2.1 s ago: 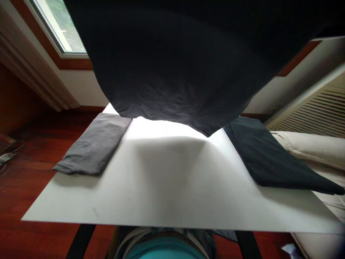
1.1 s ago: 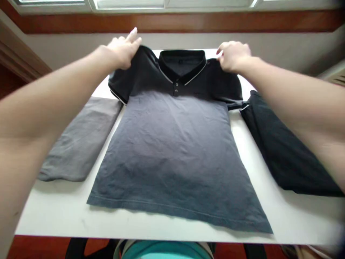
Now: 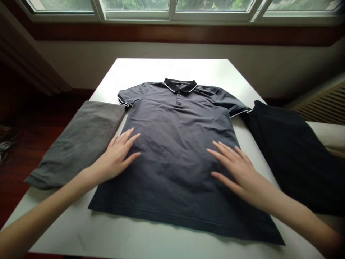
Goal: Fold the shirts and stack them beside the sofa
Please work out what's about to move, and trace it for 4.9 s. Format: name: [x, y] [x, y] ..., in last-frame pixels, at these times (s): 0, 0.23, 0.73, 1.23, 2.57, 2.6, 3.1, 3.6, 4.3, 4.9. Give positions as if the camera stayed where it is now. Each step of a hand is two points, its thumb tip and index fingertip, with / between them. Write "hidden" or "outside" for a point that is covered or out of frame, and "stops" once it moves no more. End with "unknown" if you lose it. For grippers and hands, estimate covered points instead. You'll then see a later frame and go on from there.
dark navy polo shirt: [179, 144] [178, 145] [179, 150] [179, 155] [178, 144] [178, 144] [177, 141] [180, 137] [175, 134] [174, 137]
left hand: [138, 152]/[140, 135] [118, 179]/[121, 161] [109, 199]/[126, 185] [108, 223]/[124, 218] [125, 98]/[117, 95] [125, 97]/[117, 93] [165, 92]/[168, 83] [169, 89]/[170, 87] [132, 87]/[129, 82] [123, 87]/[121, 87]
right hand: [215, 171]/[207, 150] [232, 213]/[227, 189] [253, 222]/[246, 200] [268, 231]/[260, 210] unknown

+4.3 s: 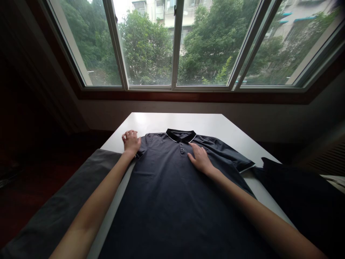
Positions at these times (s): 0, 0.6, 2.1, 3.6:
left hand: [141, 139]/[138, 135] [133, 139]/[131, 139] [141, 152]/[144, 147] unknown
right hand: [190, 153]/[190, 144] [191, 155]/[191, 150] stops

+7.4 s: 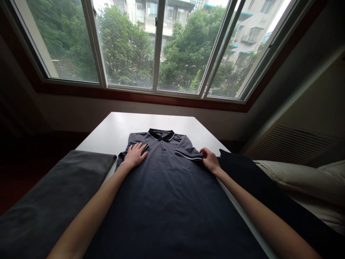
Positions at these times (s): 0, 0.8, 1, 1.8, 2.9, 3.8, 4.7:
dark navy polo shirt: [164, 191] [165, 191] [165, 191] [165, 187] [164, 184] [164, 185] [164, 193]
left hand: [147, 152]/[146, 145] [147, 152]/[146, 145] [147, 152]/[146, 145] [145, 145]/[145, 144] [131, 133]/[129, 133] [145, 145]/[143, 139] outside/[106, 243]
right hand: [203, 157]/[200, 155] [192, 150]/[189, 150] [200, 142]/[196, 144] [189, 136]/[186, 134] [190, 136]/[190, 136] [185, 148]/[183, 143] [218, 235]/[208, 208]

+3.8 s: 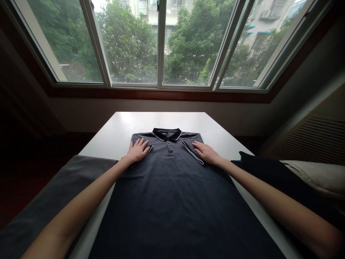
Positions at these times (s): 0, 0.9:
dark navy polo shirt: [171, 193] [171, 208]
left hand: [150, 148]/[148, 141] outside
right hand: [196, 150]/[192, 144] outside/[228, 233]

